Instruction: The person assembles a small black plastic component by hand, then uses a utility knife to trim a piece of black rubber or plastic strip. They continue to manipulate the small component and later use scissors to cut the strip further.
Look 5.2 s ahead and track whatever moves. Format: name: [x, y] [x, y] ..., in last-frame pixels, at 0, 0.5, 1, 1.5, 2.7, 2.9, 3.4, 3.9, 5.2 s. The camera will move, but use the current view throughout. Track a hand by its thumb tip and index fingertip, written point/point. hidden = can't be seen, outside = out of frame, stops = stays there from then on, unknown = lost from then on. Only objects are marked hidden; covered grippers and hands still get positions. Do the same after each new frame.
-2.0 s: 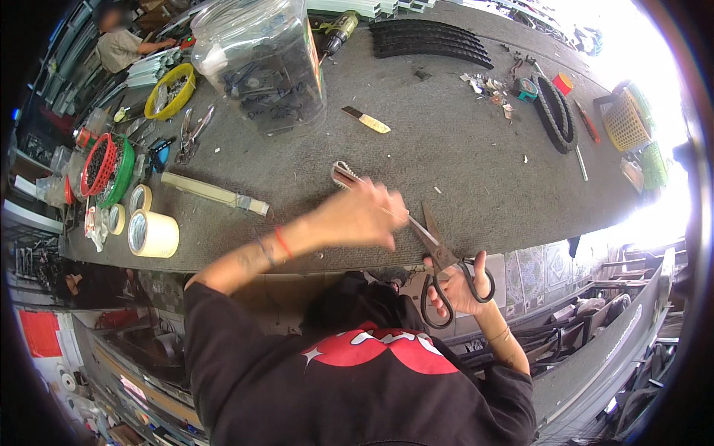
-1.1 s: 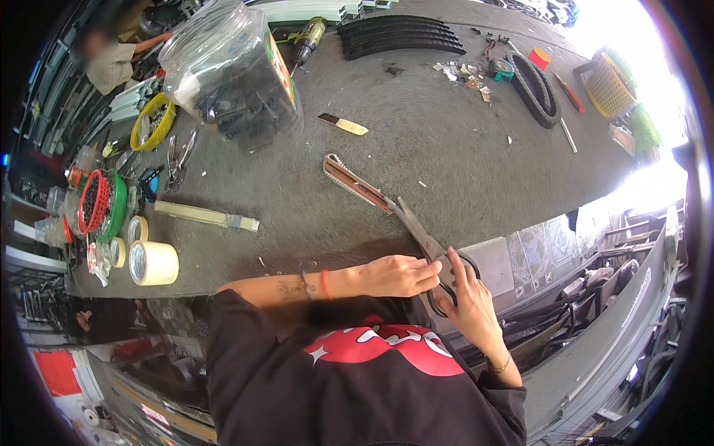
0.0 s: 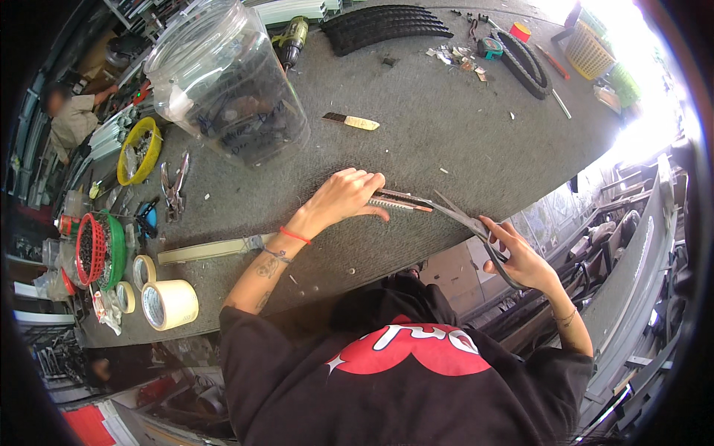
large black-handled scissors: [482, 231] [484, 218] [479, 227] [474, 233] [478, 226] [479, 224] [525, 186] [519, 181] [498, 179]
metal utility knife: [385, 197] [386, 197] [400, 194] [400, 195] [399, 198] [398, 200] [399, 190] [390, 183] [421, 181]
left hand: [384, 219]/[374, 189] [384, 220]/[375, 194] [388, 218]/[374, 197] [387, 218]/[371, 197] [390, 221]/[369, 196] [390, 218]/[368, 194] [390, 202]/[372, 181] [388, 195]/[369, 175] [399, 170]/[396, 168]
right hand: [480, 273]/[486, 219] [489, 255]/[492, 205] [479, 257]/[488, 211] [470, 265]/[484, 216] [473, 257]/[481, 210] [471, 256]/[480, 209] [516, 214]/[537, 175] [514, 211]/[519, 170] [484, 207]/[508, 168]

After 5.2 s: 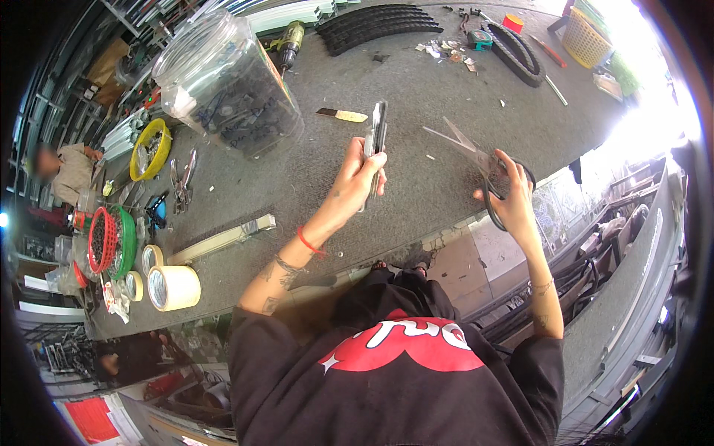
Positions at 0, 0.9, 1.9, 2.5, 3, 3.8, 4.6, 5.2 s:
large black-handled scissors: [486, 164] [448, 181] [459, 161] [500, 171] [472, 188] [465, 198] [464, 205] [470, 198]
metal utility knife: [374, 151] [371, 187] [403, 184] [371, 175] [369, 186] [380, 186] [377, 191] [375, 191]
left hand: [382, 156]/[380, 155] [400, 201]/[395, 193] [425, 183]/[429, 183] [375, 172]/[377, 173] [386, 199]/[378, 186] [385, 202]/[364, 182] stops
right hand: [473, 192]/[497, 153] [501, 176]/[492, 169] [430, 209]/[473, 159] [498, 195]/[500, 148] [489, 205]/[471, 170] [478, 224]/[465, 180] [479, 226]/[465, 188] [486, 214]/[464, 182]

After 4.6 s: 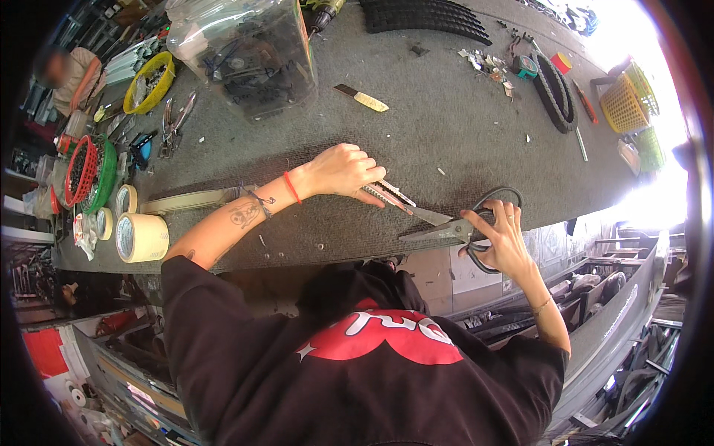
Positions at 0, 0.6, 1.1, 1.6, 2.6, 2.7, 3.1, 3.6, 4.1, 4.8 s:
right hand: [467, 253]/[466, 213] [478, 245]/[469, 209] [470, 258]/[469, 216] [460, 268]/[460, 223] [464, 256]/[463, 217] [464, 256]/[463, 218] [465, 256]/[464, 217] [459, 268]/[462, 220] [462, 264]/[463, 219] [465, 263]/[465, 221]

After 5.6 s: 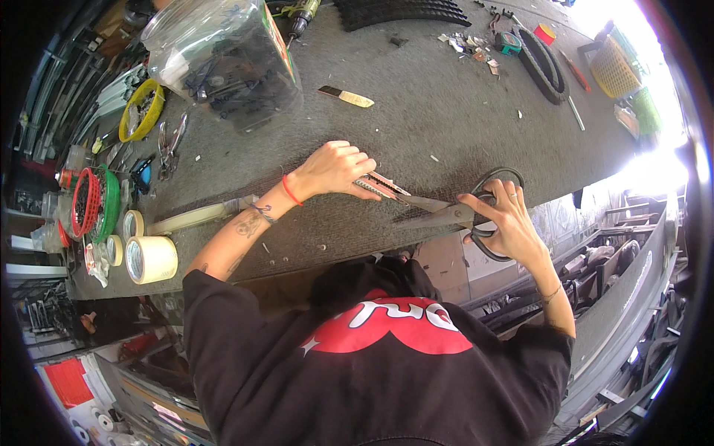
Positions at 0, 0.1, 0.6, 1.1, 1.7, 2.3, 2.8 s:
large black-handled scissors: [460, 214] [459, 213] [456, 215] [458, 213] [450, 213] [451, 209] [444, 211]
right hand: [473, 239]/[467, 198] [472, 238]/[465, 198] [463, 248]/[460, 202] [469, 239]/[462, 198] [457, 247]/[454, 200] [464, 237]/[456, 193] [451, 241]/[447, 197]

